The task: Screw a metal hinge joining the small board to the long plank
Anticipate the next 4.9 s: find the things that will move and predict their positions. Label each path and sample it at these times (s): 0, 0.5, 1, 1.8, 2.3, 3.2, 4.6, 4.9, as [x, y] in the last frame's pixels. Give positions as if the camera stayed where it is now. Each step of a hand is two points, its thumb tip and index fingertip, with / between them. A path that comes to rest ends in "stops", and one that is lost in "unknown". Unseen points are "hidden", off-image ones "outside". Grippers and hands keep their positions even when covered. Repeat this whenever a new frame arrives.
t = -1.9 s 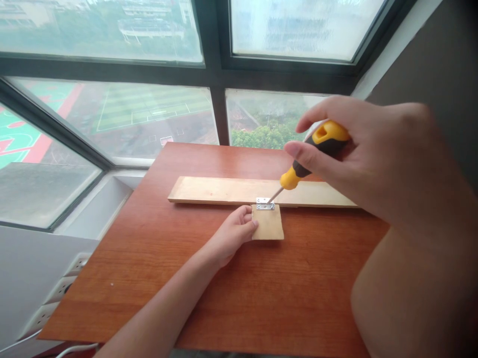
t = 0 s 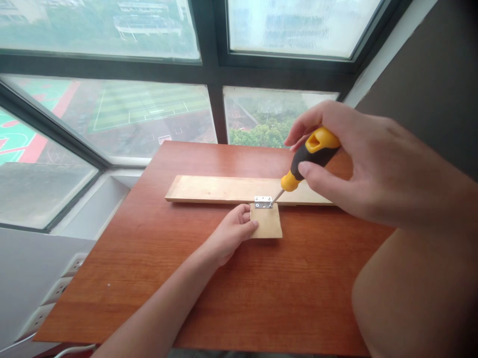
right hand: [299, 165]/[292, 146] [297, 166]/[283, 133] unknown

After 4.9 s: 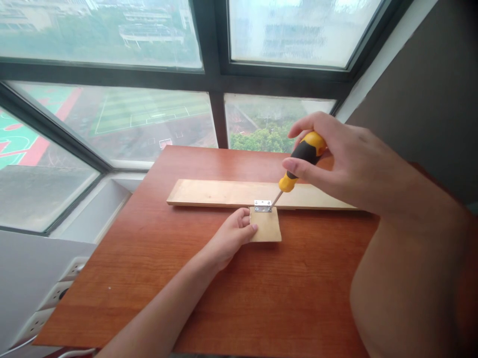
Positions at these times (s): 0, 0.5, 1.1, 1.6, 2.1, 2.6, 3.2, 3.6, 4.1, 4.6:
yellow and black screwdriver: [297, 168] [291, 175] [293, 176] [293, 173] [297, 175] [298, 177] [293, 186] [294, 185] [293, 184] [296, 174]
right hand: [296, 168]/[288, 142] [291, 170]/[277, 150] [293, 180]/[278, 156] [298, 179]/[282, 155] [302, 178]/[288, 161] [296, 178]/[293, 164] [296, 190]/[279, 151] [301, 193]/[281, 150] [299, 189]/[286, 164] [294, 174]/[287, 160]

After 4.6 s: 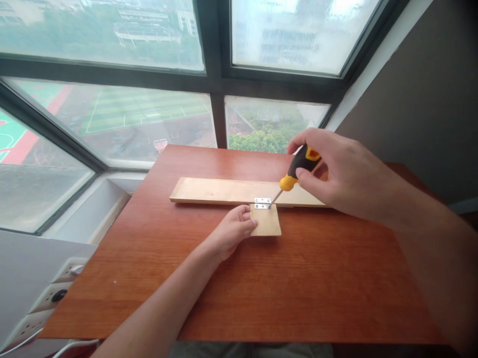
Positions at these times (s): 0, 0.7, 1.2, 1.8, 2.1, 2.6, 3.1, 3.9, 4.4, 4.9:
yellow and black screwdriver: [297, 170] [301, 172] [290, 173] [280, 176] [272, 180] [271, 176] [274, 182] [296, 191] [303, 205] [303, 205]
small square wooden board: [265, 221] [265, 220] [265, 221] [266, 220] [265, 221] [265, 221] [265, 220] [263, 220] [265, 220] [268, 199]
left hand: [265, 222]/[259, 214] [264, 222]/[259, 214] [264, 222]/[259, 214] [265, 221]/[260, 213] [265, 221]/[260, 214] [265, 222]/[260, 214] [266, 222]/[260, 214] [258, 219]/[257, 212] [243, 224]/[257, 212] [258, 204]/[259, 205]
right hand: [295, 170]/[288, 158] [305, 171]/[300, 160] [291, 169]/[292, 164] [273, 174]/[280, 168] [262, 171]/[266, 169] [266, 173]/[255, 160] [267, 175]/[265, 165] [313, 191]/[302, 192] [296, 209]/[292, 203] [298, 207]/[293, 201]

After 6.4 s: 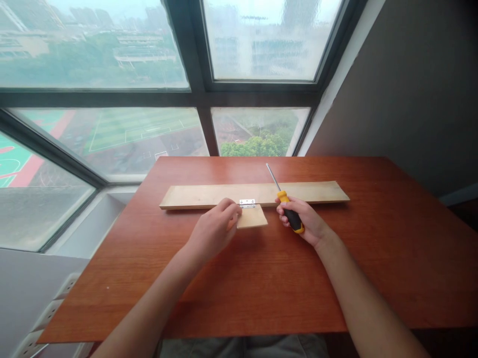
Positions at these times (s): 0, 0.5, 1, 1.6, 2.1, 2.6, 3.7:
yellow and black screwdriver: [287, 204] [285, 205] [285, 208] [295, 205] [302, 201] stops
small square wooden board: [252, 216] [250, 221] [249, 219] [264, 208] [278, 196] stops
long wooden plank: [253, 193] [253, 193] [255, 192] [268, 183] [281, 175] stops
left hand: [235, 221]/[240, 218] [228, 229]/[243, 223] [228, 204]/[236, 195] [243, 193]/[249, 187] [259, 183]/[262, 181] [260, 182]/[263, 180] [238, 201]/[237, 208]
right hand: [282, 204]/[278, 202] [279, 206]/[278, 206] [277, 207]/[279, 215] [288, 201]/[292, 211] [297, 198]/[300, 204] [297, 199]/[301, 204] [302, 193]/[305, 195]

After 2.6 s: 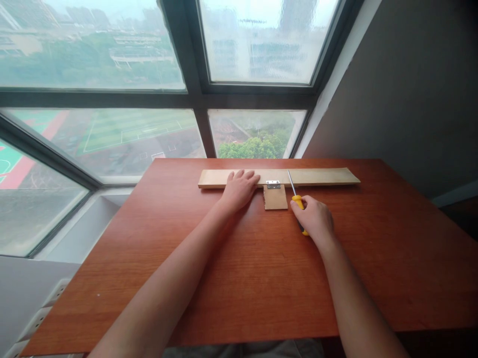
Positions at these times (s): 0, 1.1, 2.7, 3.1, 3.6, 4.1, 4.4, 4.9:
left hand: [257, 184]/[259, 183] [234, 204]/[233, 211] [238, 210]/[233, 218] stops

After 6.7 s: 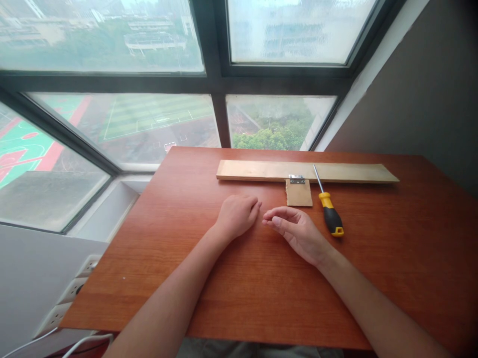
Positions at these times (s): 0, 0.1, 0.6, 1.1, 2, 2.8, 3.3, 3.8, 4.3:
right hand: [273, 221]/[269, 215] [272, 222]/[269, 216] [273, 226]/[273, 217] [272, 218]/[271, 219] [292, 202]/[294, 215] [281, 214]/[280, 214] [285, 211]/[285, 213] [291, 203]/[290, 213] [281, 212]/[283, 207]

